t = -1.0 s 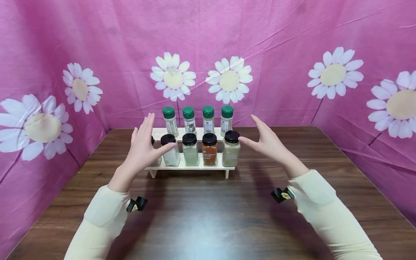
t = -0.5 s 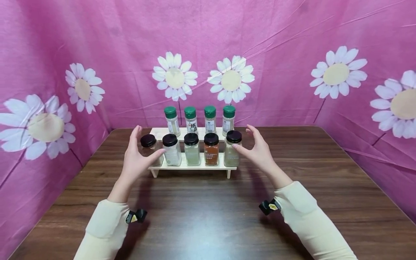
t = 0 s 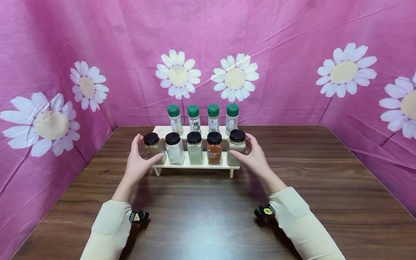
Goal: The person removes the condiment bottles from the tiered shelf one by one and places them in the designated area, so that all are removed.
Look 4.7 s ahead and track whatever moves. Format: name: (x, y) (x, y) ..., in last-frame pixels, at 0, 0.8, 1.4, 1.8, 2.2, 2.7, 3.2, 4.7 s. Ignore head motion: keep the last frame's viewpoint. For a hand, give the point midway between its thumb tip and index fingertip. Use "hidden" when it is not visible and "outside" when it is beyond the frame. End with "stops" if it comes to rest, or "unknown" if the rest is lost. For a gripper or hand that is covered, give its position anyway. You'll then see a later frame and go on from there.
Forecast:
black-lidded jar of beige spice: (236, 148) (236, 148) (236, 148) (236, 148) (236, 148) (236, 148) (243, 148) (248, 134)
left hand: (151, 145) (159, 156) (162, 160) stops
right hand: (242, 143) (240, 148) (239, 149) (239, 149) (239, 150) (239, 149) (244, 150) (251, 135)

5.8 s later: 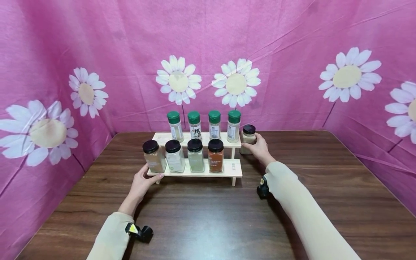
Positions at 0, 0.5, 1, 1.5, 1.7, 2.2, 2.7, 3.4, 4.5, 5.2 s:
right hand: (251, 139) (252, 138) (253, 136) (257, 143) (257, 145) (253, 149) (242, 153) (232, 157) (216, 155) (216, 157)

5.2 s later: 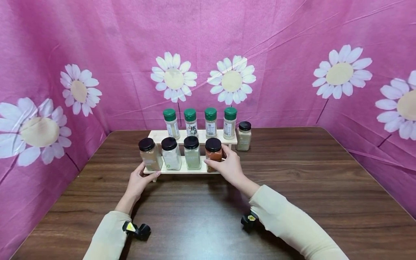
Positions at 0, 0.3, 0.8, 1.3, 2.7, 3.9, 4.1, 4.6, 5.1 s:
black-lidded jar of red spice: (214, 155) (219, 155) (236, 155) (258, 152) (268, 142) (271, 137) stops
right hand: (213, 154) (218, 155) (236, 154) (258, 153) (271, 140) (274, 134) (275, 135) (274, 136) (278, 135)

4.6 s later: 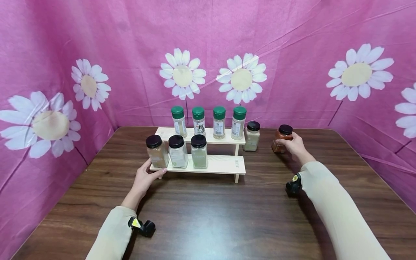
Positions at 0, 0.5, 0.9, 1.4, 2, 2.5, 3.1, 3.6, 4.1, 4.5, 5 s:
right hand: (284, 138) (287, 136) (293, 136) (297, 140) (290, 149) (275, 153) (252, 155) (230, 154) (217, 154) (209, 154) (203, 153)

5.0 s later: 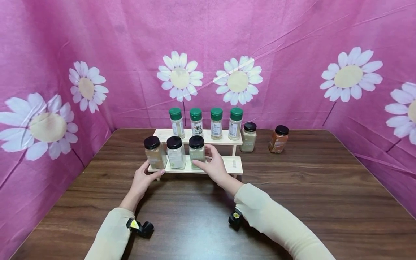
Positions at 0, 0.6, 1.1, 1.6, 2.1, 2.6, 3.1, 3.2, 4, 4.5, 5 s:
black-lidded jar of pale green spice: (197, 152) (197, 152) (197, 152) (199, 153) (212, 155) (229, 155) (245, 154) (250, 154) (275, 151) (290, 149) (297, 148)
right hand: (201, 154) (199, 152) (198, 152) (200, 153) (213, 155) (230, 155) (248, 155) (252, 154) (280, 152) (293, 150) (302, 149)

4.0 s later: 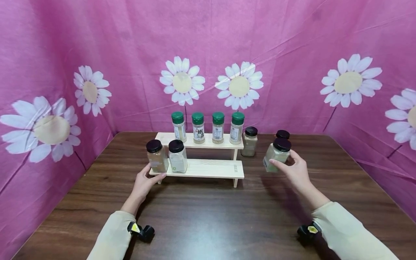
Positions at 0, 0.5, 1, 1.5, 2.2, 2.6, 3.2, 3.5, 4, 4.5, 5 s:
black-lidded jar of pale green spice: (276, 155) (291, 153) (298, 152) (304, 148) (306, 145) stops
right hand: (281, 156) (294, 154) (303, 153) (309, 148) (310, 144) (312, 144) (314, 145) (313, 145) (313, 146) (312, 143) (318, 144)

